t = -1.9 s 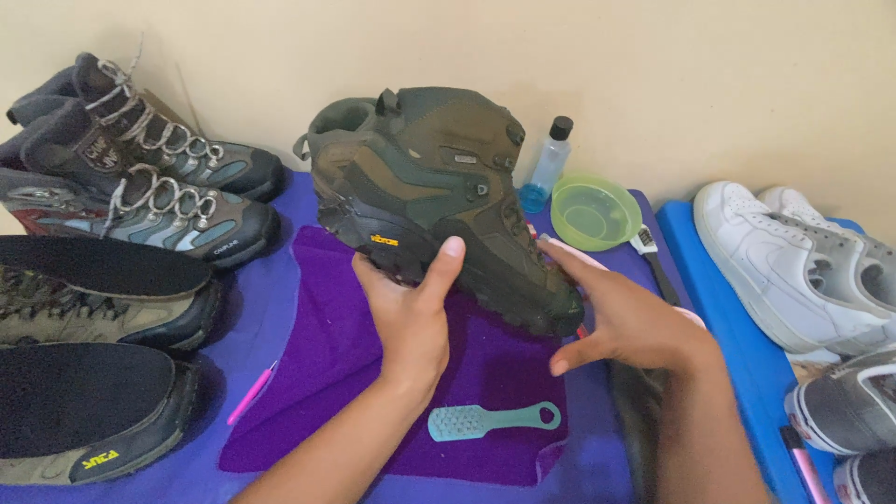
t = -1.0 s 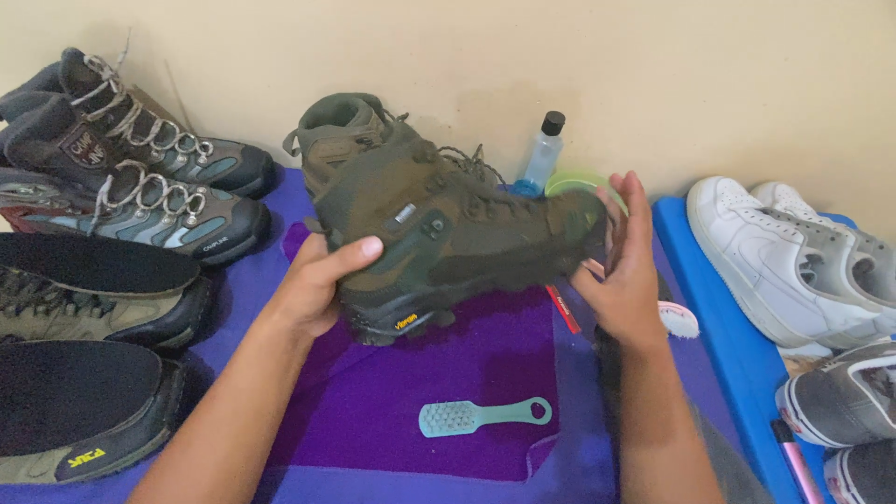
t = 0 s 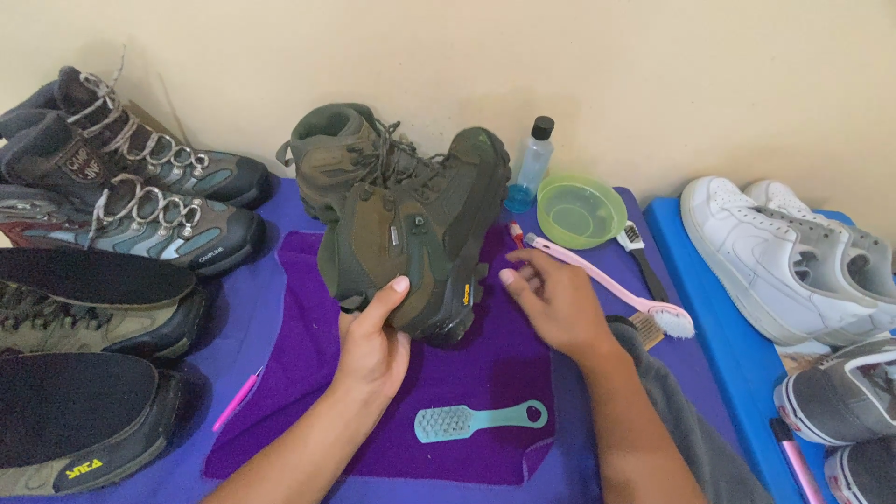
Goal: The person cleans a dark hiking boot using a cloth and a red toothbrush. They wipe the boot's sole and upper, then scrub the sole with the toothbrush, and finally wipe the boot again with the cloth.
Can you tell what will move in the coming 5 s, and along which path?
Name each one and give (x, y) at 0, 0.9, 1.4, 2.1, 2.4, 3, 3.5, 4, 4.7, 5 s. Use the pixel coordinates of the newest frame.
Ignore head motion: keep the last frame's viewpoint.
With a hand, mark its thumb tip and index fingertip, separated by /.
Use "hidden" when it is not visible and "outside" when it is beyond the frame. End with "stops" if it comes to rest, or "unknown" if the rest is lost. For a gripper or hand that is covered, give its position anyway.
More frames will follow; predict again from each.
dark olive hiking boot: (423, 238) (454, 207) (438, 214) stops
red toothbrush: (518, 239) (518, 239) (518, 239) (518, 239) (538, 279) (580, 215) (601, 238) (600, 239) (632, 214) (651, 222)
left hand: (405, 272)/(391, 247) (390, 246)/(360, 202) (422, 256)/(382, 230) (427, 257)/(377, 240) (419, 250)/(374, 237) stops
right hand: (509, 274)/(507, 260) (478, 282)/(479, 251) (468, 297)/(498, 238) (498, 279)/(499, 257) (547, 275)/(556, 277) (603, 244)/(595, 237) (621, 248)/(623, 252) (621, 252)/(624, 258) (674, 226)/(642, 207) (657, 216)/(647, 211)

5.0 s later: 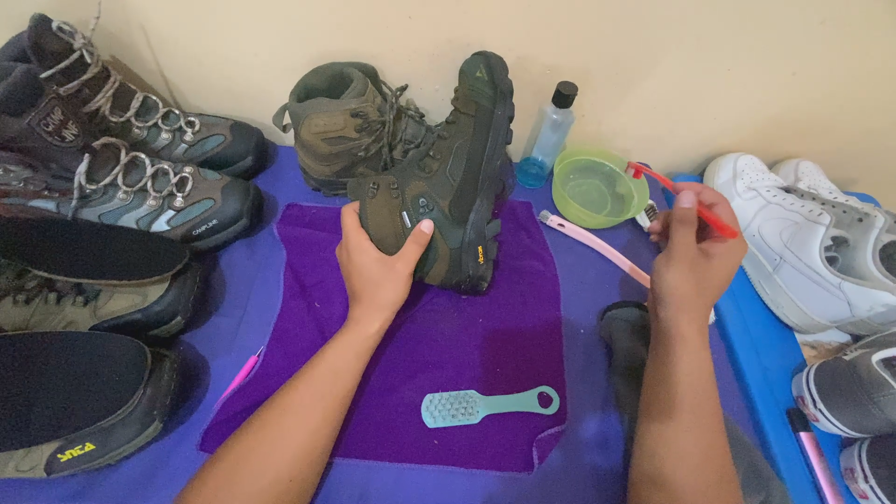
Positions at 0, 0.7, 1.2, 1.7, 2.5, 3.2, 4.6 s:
red toothbrush: (686, 200) (647, 209) (570, 232) (555, 242) (548, 247) (539, 258) (538, 256)
right hand: (687, 193)/(675, 188) (671, 196)/(653, 193) (585, 217)/(552, 230) (558, 228)/(535, 245) (542, 242)/(524, 256) (530, 254)/(514, 265) (530, 255)/(514, 267)

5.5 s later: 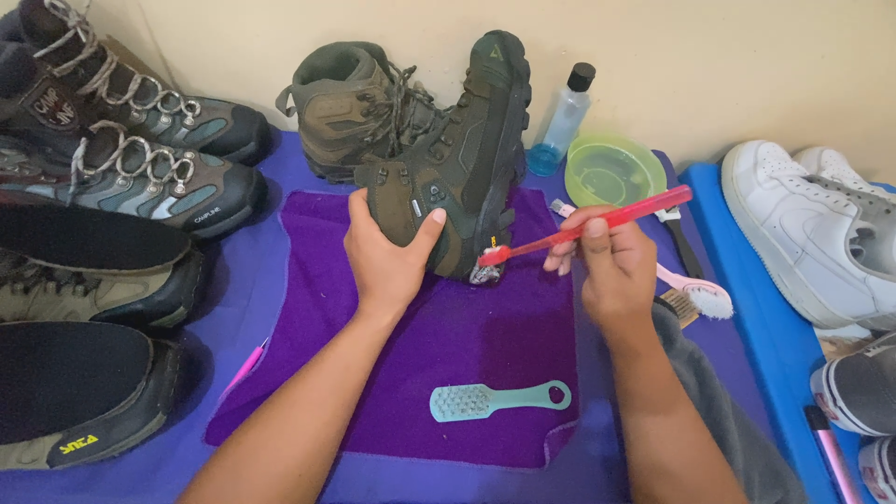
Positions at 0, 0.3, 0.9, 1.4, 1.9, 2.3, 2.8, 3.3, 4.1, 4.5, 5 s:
red toothbrush: (585, 227) (589, 222) (577, 232) (590, 226) (593, 221) (580, 232) (584, 226) (589, 222) (564, 236) (570, 229) (581, 219)
right hand: (598, 217)/(564, 228) (603, 212)/(568, 222) (582, 219)/(555, 232) (594, 215)/(565, 226) (603, 212)/(569, 221) (587, 219)/(560, 232) (592, 214)/(564, 227) (600, 210)/(566, 223) (568, 224)/(543, 239) (580, 214)/(552, 230) (603, 206)/(567, 217)

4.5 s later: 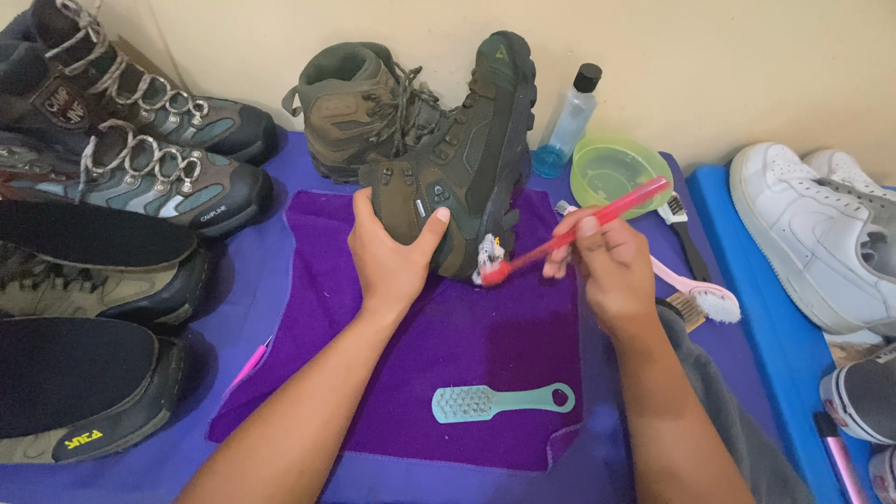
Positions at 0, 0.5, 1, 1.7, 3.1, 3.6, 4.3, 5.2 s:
red toothbrush: (575, 231) (587, 221) (591, 220) (578, 231) (634, 218) (591, 227) (592, 224) (599, 230)
right hand: (586, 215)/(557, 232) (608, 208)/(572, 218) (613, 206)/(573, 216) (586, 219)/(558, 234) (666, 201)/(620, 215) (609, 210)/(576, 225) (611, 208)/(575, 222) (605, 217)/(573, 235)

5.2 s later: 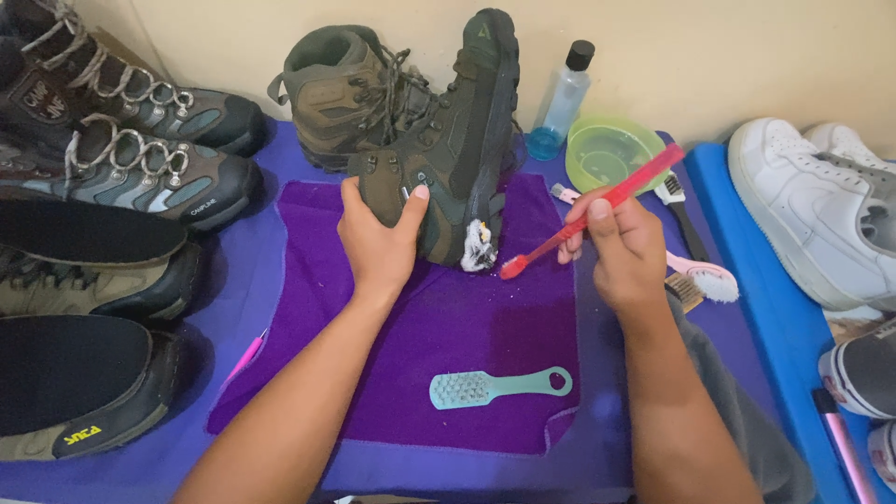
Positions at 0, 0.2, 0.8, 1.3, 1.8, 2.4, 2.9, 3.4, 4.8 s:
red toothbrush: (592, 211) (576, 213) (580, 208) (573, 209) (576, 212) (570, 215) (574, 210) (534, 237) (548, 228)
right hand: (598, 198)/(567, 218) (581, 200)/(554, 219) (601, 188)/(566, 206) (588, 192)/(558, 208) (578, 199)/(558, 216) (576, 200)/(551, 219) (582, 199)/(551, 211) (522, 235)/(511, 246) (543, 224)/(523, 236)

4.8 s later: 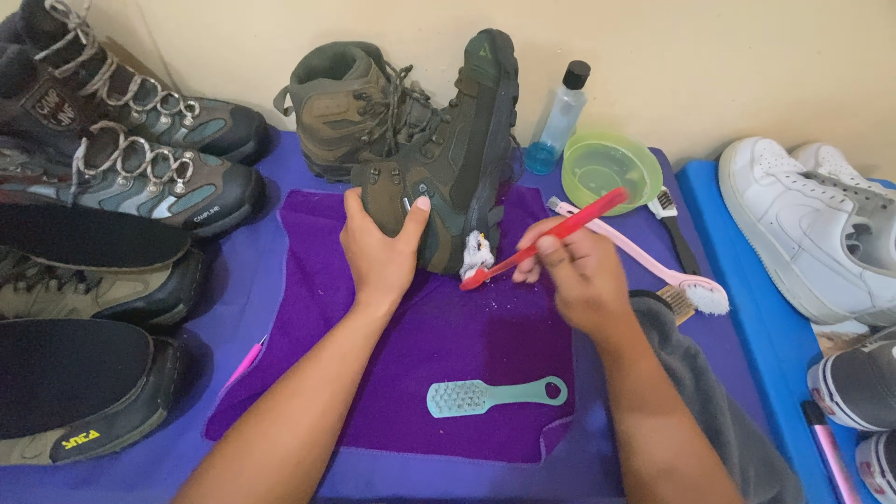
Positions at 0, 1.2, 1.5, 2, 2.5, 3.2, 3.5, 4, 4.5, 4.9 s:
red toothbrush: (545, 239) (548, 237) (564, 232) (575, 193) (570, 202) (565, 221) (552, 234) (552, 226) (569, 225) (573, 220)
right hand: (540, 236)/(521, 248) (541, 234)/(523, 247) (560, 228)/(535, 240) (548, 191)/(551, 193) (553, 194)/(550, 202) (557, 214)/(542, 226) (539, 225)/(530, 244) (542, 217)/(533, 234) (563, 211)/(551, 229) (562, 205)/(553, 221)

